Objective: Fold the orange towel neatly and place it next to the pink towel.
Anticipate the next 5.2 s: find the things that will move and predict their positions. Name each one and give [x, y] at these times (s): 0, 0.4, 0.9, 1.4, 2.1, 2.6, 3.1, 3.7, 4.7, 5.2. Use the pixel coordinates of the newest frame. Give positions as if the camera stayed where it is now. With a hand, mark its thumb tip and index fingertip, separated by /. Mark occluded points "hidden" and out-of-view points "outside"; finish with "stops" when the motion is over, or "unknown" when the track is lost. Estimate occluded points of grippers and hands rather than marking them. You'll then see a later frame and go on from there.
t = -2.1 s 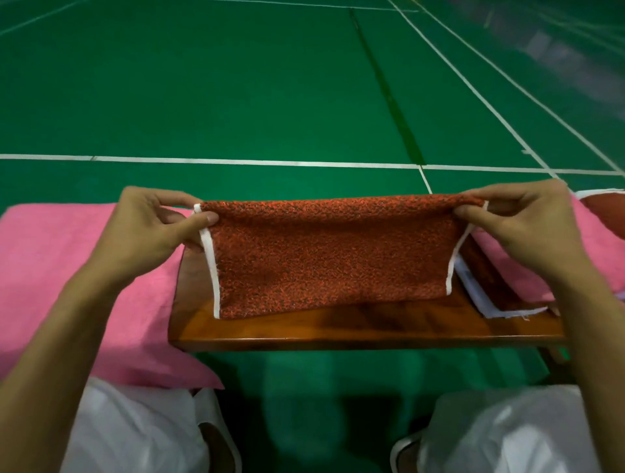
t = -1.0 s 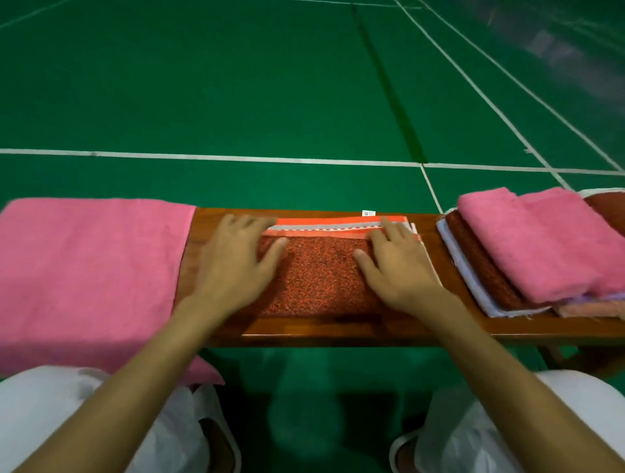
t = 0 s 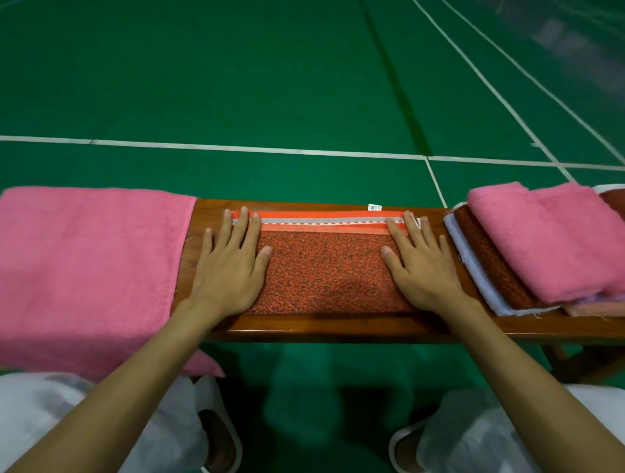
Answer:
orange speckled towel: [328, 265] [328, 265] [332, 263] [378, 265] [319, 265] [315, 259] [327, 257] [325, 261] [325, 261] [335, 290]
left hand: [267, 244]/[254, 211] [268, 245]/[255, 211] [318, 253]/[314, 218] [356, 227]/[358, 217] [272, 209]/[301, 239] [296, 246]/[301, 245] [284, 246]/[289, 240] [320, 254]/[317, 220] [317, 308]/[316, 256] [285, 315]/[301, 295]
right hand: [385, 246]/[392, 217] [386, 248]/[394, 217] [408, 248]/[428, 259] [461, 222]/[471, 210] [316, 214]/[324, 162] [323, 235]/[350, 218] [343, 236]/[355, 224] [326, 254]/[331, 216] [347, 285]/[353, 243] [371, 328]/[366, 299]

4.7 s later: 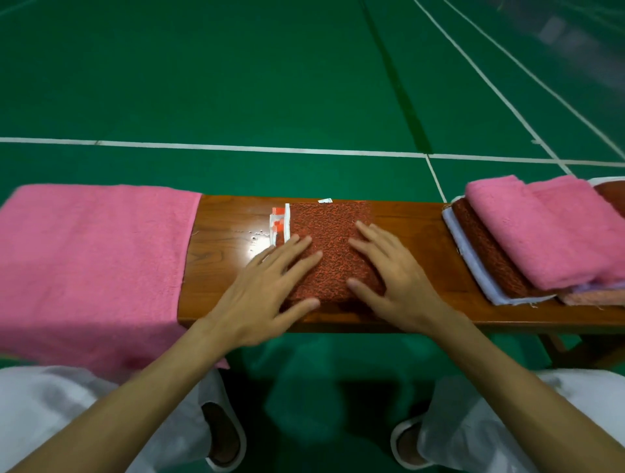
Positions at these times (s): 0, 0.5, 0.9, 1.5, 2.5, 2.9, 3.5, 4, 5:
orange speckled towel: [327, 252] [336, 279] [337, 258] [343, 261] [330, 257] [330, 257] [328, 258] [342, 246] [582, 173]
left hand: [319, 297]/[318, 248] [289, 304]/[304, 285] [297, 237]/[286, 267] [308, 233]/[293, 206] [323, 255]/[319, 225] [299, 256]/[291, 231] [309, 234]/[267, 262] [318, 235]/[314, 222] [569, 133]/[539, 119]
right hand: [348, 276]/[354, 235] [371, 316]/[366, 288] [373, 242]/[386, 272] [378, 230]/[397, 264] [346, 248]/[346, 224] [368, 241]/[361, 218] [360, 230]/[369, 218] [381, 223]/[389, 228] outside

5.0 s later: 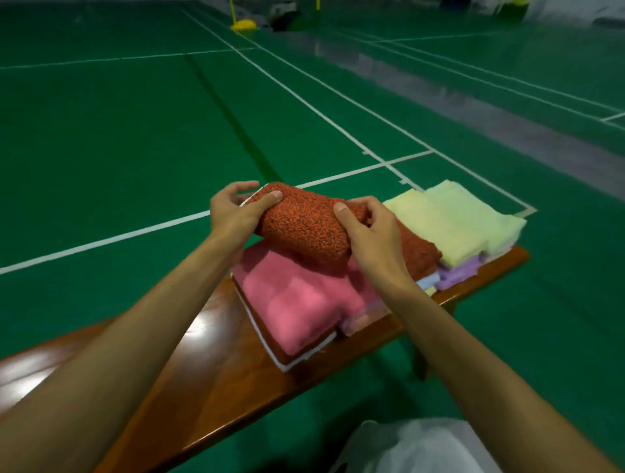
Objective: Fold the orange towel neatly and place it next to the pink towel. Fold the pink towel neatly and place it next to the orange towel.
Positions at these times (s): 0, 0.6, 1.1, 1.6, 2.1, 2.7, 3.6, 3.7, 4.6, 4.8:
orange speckled towel: [305, 224] [464, 191] [474, 212] [466, 213] [470, 201] [470, 201] hidden hidden hidden hidden
left hand: [280, 195]/[261, 186] [450, 163]/[437, 158] [476, 189]/[474, 182] [471, 195]/[470, 183] [407, 197]/[403, 173] [133, 271]/[142, 230] outside outside outside outside
right hand: [338, 202]/[340, 210] [508, 180]/[506, 188] [499, 201]/[498, 188] [488, 204]/[485, 192] [436, 199]/[437, 174] [195, 251]/[216, 217] outside outside outside [95, 332]/[93, 335]

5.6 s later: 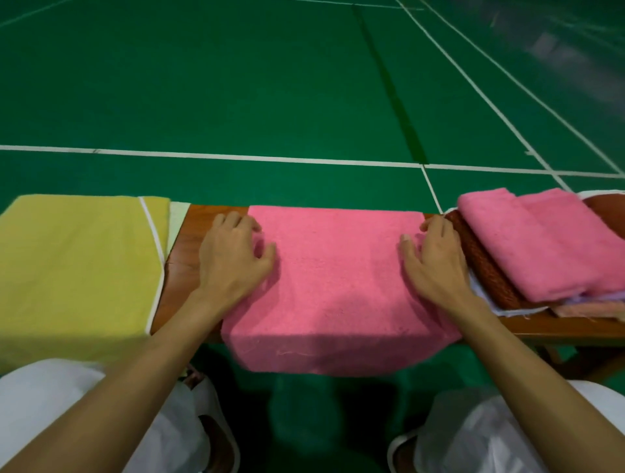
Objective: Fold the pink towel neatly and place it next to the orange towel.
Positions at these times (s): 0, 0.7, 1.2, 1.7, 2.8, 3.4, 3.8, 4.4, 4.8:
pink towel: [338, 288] [330, 287] [333, 288] [325, 287] [339, 143] [315, 253] [315, 286] [318, 278] [318, 278]
left hand: [270, 241]/[258, 233] [275, 254]/[265, 228] [244, 248]/[241, 256] [229, 261]/[236, 244] [216, 119]/[207, 112] [216, 289]/[213, 295] [202, 358]/[199, 354] [315, 256]/[310, 226] [269, 250]/[245, 216]
right hand: [408, 238]/[422, 234] [383, 243]/[390, 219] [420, 257]/[427, 263] [423, 267]/[416, 243] [468, 122]/[483, 118] [421, 283]/[418, 292] [431, 342]/[427, 351] [315, 265]/[317, 229] [370, 253]/[377, 223]

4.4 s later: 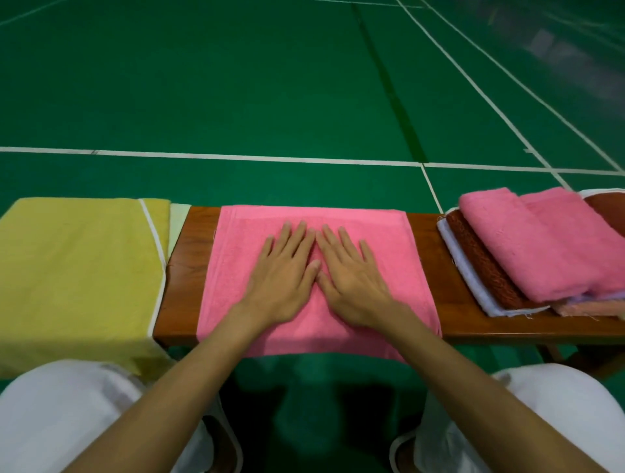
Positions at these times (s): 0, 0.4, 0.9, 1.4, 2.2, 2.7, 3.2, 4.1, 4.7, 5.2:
pink towel: [317, 278] [317, 278] [317, 278] [320, 280] [326, 285] [329, 231] [325, 262] [325, 262] [321, 261] [369, 270]
left hand: [316, 258]/[311, 228] [269, 252]/[245, 218] [245, 244]/[221, 241] [227, 244]/[224, 252] [211, 240]/[209, 227] [216, 186]/[215, 185] [240, 238]/[224, 264] [285, 250]/[274, 216] [323, 268]/[303, 235] [352, 258]/[340, 242]
right hand: [316, 267]/[318, 230] [371, 254]/[378, 224] [395, 242]/[417, 232] [412, 238]/[418, 243] [441, 247]/[434, 224] [458, 196]/[456, 192] [463, 289]/[442, 273] [366, 247]/[374, 217] [389, 242]/[412, 245] [449, 219]/[474, 175]

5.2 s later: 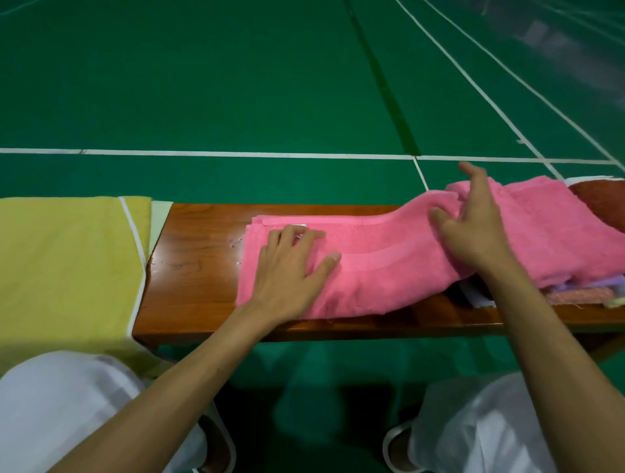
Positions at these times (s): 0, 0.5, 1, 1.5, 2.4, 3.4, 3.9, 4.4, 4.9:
pink towel: [352, 263] [307, 270] [301, 259] [290, 263] [290, 263] [299, 265] [302, 263] [302, 261] [309, 255]
left hand: [335, 251]/[324, 236] [266, 211]/[294, 231] [262, 252]/[267, 220] [293, 267]/[287, 227] [285, 326]/[274, 258] [259, 253]/[262, 246] [259, 244]/[243, 256] [302, 268]/[301, 235] [267, 233]/[242, 241]
right hand: [434, 210]/[457, 164] [280, 231]/[306, 160] [332, 244]/[343, 249] [296, 265]/[298, 222] [319, 334]/[321, 260] [348, 249]/[346, 261] [349, 241]/[363, 237] [317, 265]/[316, 232] [353, 232]/[367, 213]

